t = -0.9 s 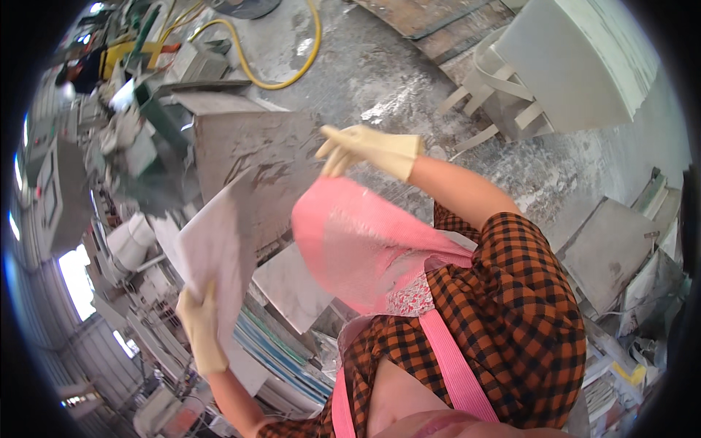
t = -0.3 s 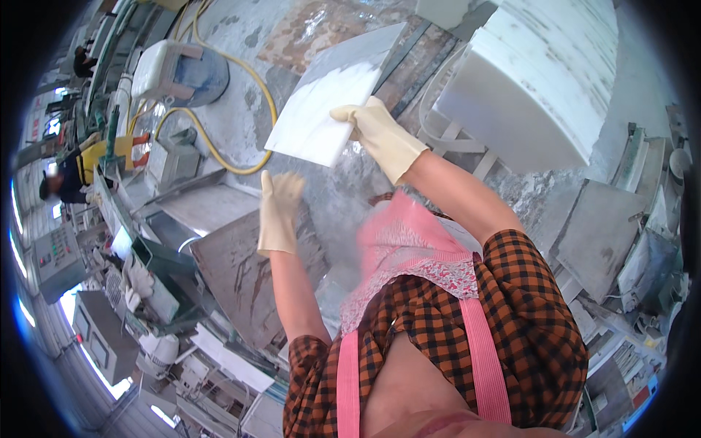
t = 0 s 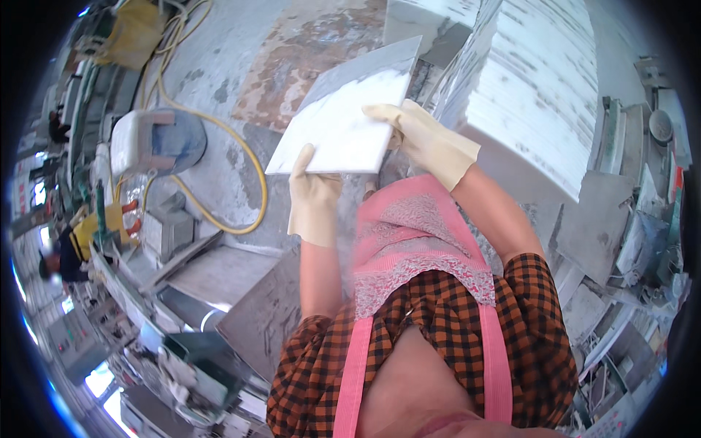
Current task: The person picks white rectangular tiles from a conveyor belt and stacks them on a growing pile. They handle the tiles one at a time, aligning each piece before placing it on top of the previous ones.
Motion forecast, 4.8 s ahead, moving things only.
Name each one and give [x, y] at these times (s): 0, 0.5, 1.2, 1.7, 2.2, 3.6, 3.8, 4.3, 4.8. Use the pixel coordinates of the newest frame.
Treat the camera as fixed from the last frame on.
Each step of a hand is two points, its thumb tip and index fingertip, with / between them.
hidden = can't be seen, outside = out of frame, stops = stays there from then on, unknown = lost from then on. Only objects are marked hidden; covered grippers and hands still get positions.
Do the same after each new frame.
white marble tile: [346, 114] [377, 8] [415, 23] outside [422, 15] [419, 31] [419, 31] hidden hidden
left hand: [308, 147]/[315, 131] [366, 55]/[366, 53] [409, 56]/[408, 57] [421, 28]/[420, 37] [375, 41]/[377, 33] [297, 200]/[298, 199] [334, 309]/[331, 311] [346, 364]/[342, 362] [385, 377]/[384, 374]
right hand: [369, 116]/[361, 115] [513, 21]/[517, 6] [514, 23]/[517, 8] [514, 20]/[516, 6] [522, 30]/[525, 16] [502, 14]/[510, 3] [483, 6]/outside [397, 231]/[368, 229] [436, 238]/[433, 230]

